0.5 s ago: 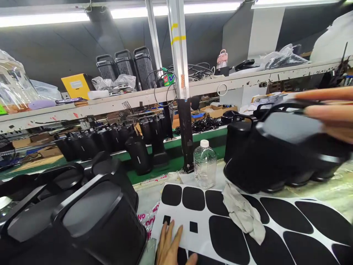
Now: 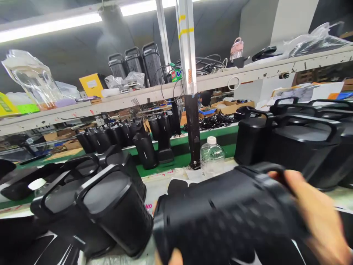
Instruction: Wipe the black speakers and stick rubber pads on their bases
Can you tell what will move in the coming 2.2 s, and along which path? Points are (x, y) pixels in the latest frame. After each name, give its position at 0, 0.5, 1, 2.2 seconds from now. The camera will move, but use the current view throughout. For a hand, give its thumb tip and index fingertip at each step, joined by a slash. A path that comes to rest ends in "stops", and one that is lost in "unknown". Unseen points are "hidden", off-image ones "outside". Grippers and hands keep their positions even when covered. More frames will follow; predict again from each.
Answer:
black speaker with handle: (226, 217) (172, 208) (183, 199) (191, 206)
white wiping cloth: (245, 204) (242, 202) (246, 195) hidden
left hand: (167, 214)/(171, 204) (177, 226)/(149, 204) (178, 229)/(137, 200) (174, 242)/(147, 209)

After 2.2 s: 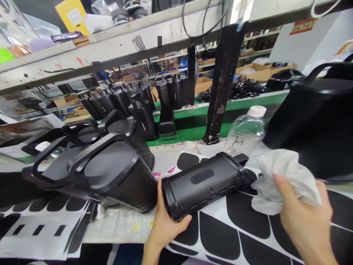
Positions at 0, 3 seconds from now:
black speaker with handle: (204, 184) (217, 192)
left hand: (184, 213)/(157, 181) (187, 217)/(166, 179)

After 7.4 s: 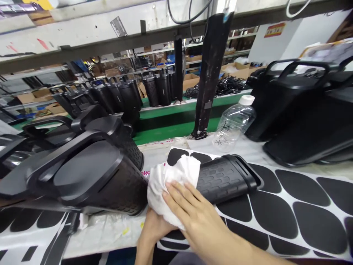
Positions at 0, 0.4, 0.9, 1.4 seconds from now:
black speaker with handle: (210, 184) (207, 188) (209, 193) (207, 193)
white wiping cloth: (172, 185) (242, 152) (230, 160) (230, 161)
left hand: (177, 215)/(168, 190) (182, 214)/(157, 177) (168, 202)/(165, 189) (44, 213)/(67, 202)
right hand: (173, 212)/(162, 190) (246, 156)/(240, 156) (234, 160)/(240, 170) (233, 162)/(236, 170)

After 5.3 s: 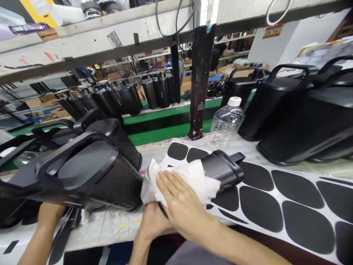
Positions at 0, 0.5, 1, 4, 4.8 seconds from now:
black speaker with handle: hidden (201, 181) (196, 182) (201, 179) (192, 182)
white wiping cloth: (179, 183) (197, 165) (213, 150) (189, 198) (220, 160)

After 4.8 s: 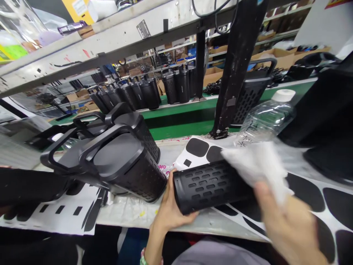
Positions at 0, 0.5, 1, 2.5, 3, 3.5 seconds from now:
black speaker with handle: (215, 185) (228, 180) (222, 182) (222, 182) (216, 185) (225, 178)
white wiping cloth: (259, 168) (202, 189) (212, 183) (211, 183) (218, 174) (336, 204)
left hand: (194, 213)/(171, 172) (195, 214)/(184, 182) (193, 212)/(173, 172) (193, 206)/(180, 182) (190, 204)/(180, 192) (225, 202)/(233, 162)
right hand: (233, 196)/(219, 178) (187, 199)/(177, 180) (205, 161)/(206, 169) (202, 162)/(205, 171) (223, 151)/(214, 157) (329, 190)/(322, 210)

